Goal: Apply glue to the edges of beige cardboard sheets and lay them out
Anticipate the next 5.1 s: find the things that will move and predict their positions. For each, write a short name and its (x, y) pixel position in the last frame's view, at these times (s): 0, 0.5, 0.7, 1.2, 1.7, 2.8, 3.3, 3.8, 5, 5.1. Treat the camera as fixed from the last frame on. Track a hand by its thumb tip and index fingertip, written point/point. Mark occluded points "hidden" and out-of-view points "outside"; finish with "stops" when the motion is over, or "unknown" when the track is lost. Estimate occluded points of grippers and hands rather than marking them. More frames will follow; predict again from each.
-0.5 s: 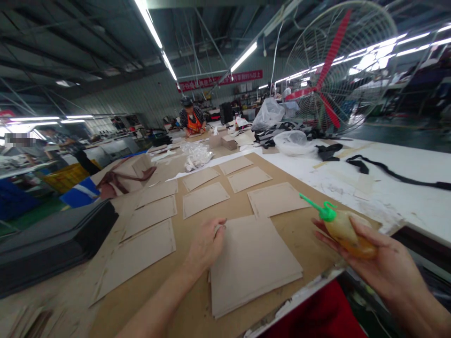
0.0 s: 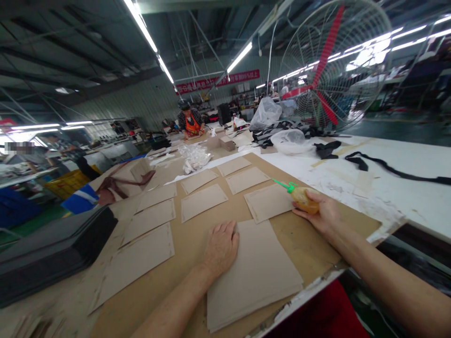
glue bottle with green nozzle: (304, 198) (296, 198) (309, 206) (308, 232) (303, 240) outside outside (222, 291) (217, 244) (217, 242)
beige cardboard sheet: (252, 269) (257, 299) (258, 298) (253, 304) (249, 295) stops
left hand: (236, 233)/(236, 223) (236, 254)/(237, 241) (211, 264)/(214, 250) outside outside outside outside outside outside/(262, 334) outside/(263, 333)
right hand: (305, 191)/(301, 190) (299, 188)/(296, 189) (309, 199)/(306, 196) (303, 226)/(303, 215) (299, 238)/(298, 224) (231, 336)/outside (222, 332)/outside (213, 300)/(224, 297) (215, 246)/(222, 243) (215, 244)/(222, 242)

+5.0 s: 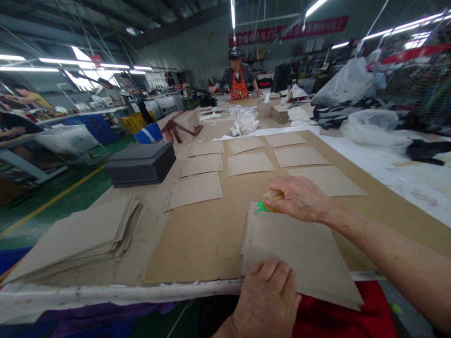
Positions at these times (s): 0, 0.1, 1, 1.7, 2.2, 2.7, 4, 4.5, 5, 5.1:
glue bottle with green nozzle: (271, 199) (271, 197) (282, 200) (299, 203) (319, 206) (361, 213) (445, 308) outside (414, 261) (408, 258)
left hand: (302, 295)/(295, 278) (299, 294)/(295, 278) (293, 293)/(296, 278) (287, 286)/(294, 276) (286, 285)/(294, 276) (287, 284)/(295, 279) (292, 278)/(295, 273) (292, 277)/(292, 272) (297, 285)/(294, 273) (298, 286)/(295, 272)
right hand: (269, 200)/(276, 200) (269, 198)/(275, 199) (279, 202)/(289, 202) (299, 205)/(308, 204) (319, 205)/(332, 205) (353, 212)/(371, 215) (423, 298)/(433, 307) (442, 288)/(430, 280) unknown

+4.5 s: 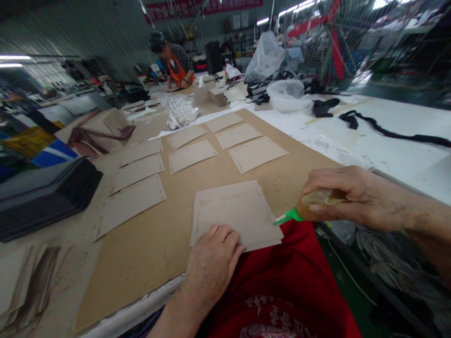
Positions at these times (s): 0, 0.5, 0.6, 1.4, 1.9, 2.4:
glue bottle with green nozzle: (316, 206) (305, 195) (304, 194) (311, 209) (319, 224) (317, 225)

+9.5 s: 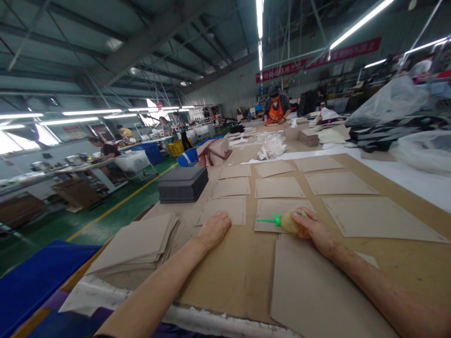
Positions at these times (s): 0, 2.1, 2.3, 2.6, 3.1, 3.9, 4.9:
glue bottle with green nozzle: (292, 222) outside outside outside outside outside (321, 290)
stack of beige cardboard sheets: (321, 289) (321, 289) (321, 289) (333, 310) (330, 307) (331, 309) outside
left hand: (231, 229)/(229, 226) outside outside outside outside outside outside
right hand: (291, 213)/(291, 218) outside outside outside outside outside (308, 280)/(319, 285)

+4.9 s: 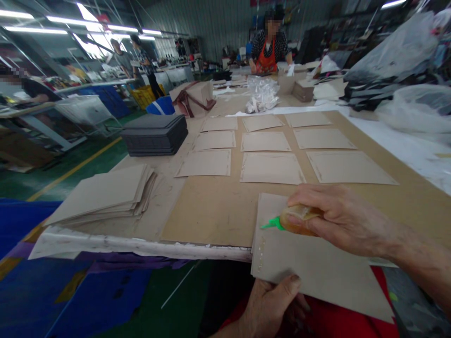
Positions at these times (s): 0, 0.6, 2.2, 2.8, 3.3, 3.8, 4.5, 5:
glue bottle with green nozzle: (297, 220) (308, 193) (396, 205) outside outside outside outside outside
stack of beige cardboard sheets: (310, 253) (312, 248) (313, 243) (315, 245) (318, 244) (317, 242) (310, 239) (316, 239)
left hand: (295, 273)/(306, 309) (293, 273)/(304, 309) (299, 272)/(298, 296) (297, 272)/(297, 292) (298, 268)/(297, 284) (270, 272)/(263, 289) (245, 232)/(247, 223) (245, 223)/(242, 214)
right hand: (287, 213)/(295, 217) (300, 187)/(305, 192) (382, 200)/(409, 206) outside outside outside/(412, 276) outside/(402, 286) outside/(448, 283)

